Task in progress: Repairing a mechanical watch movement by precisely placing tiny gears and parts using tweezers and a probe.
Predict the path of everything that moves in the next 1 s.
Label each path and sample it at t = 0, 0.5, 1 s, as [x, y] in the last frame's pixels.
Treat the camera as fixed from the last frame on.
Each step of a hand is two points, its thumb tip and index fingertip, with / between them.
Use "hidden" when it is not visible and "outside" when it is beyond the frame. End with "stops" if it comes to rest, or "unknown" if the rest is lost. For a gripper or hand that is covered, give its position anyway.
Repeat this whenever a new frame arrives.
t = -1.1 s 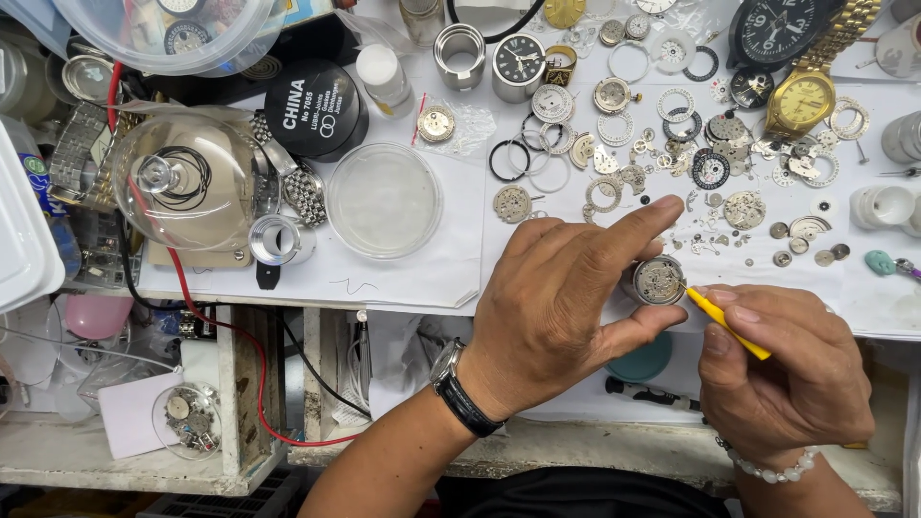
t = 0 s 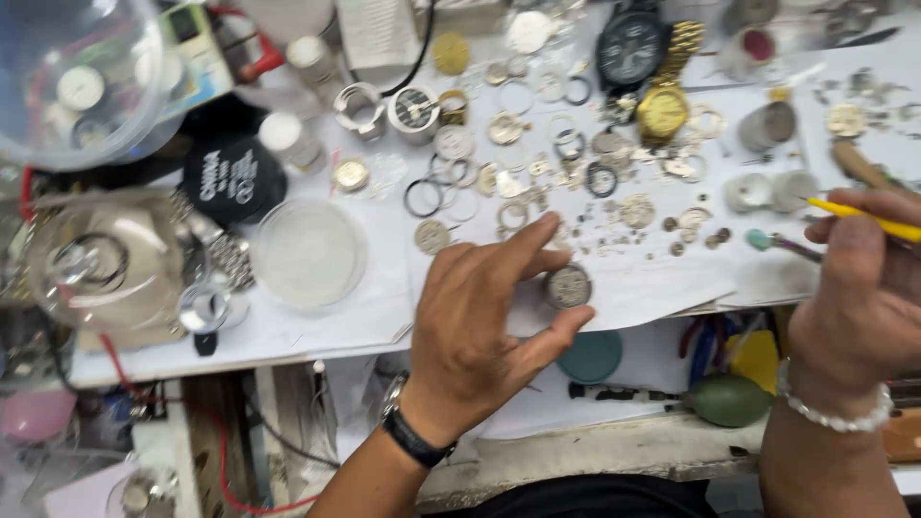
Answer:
yellow-handled oiler probe: [872, 220] [809, 196] hidden
right hand: [855, 216]/[847, 202] [809, 181]/[811, 178] unknown

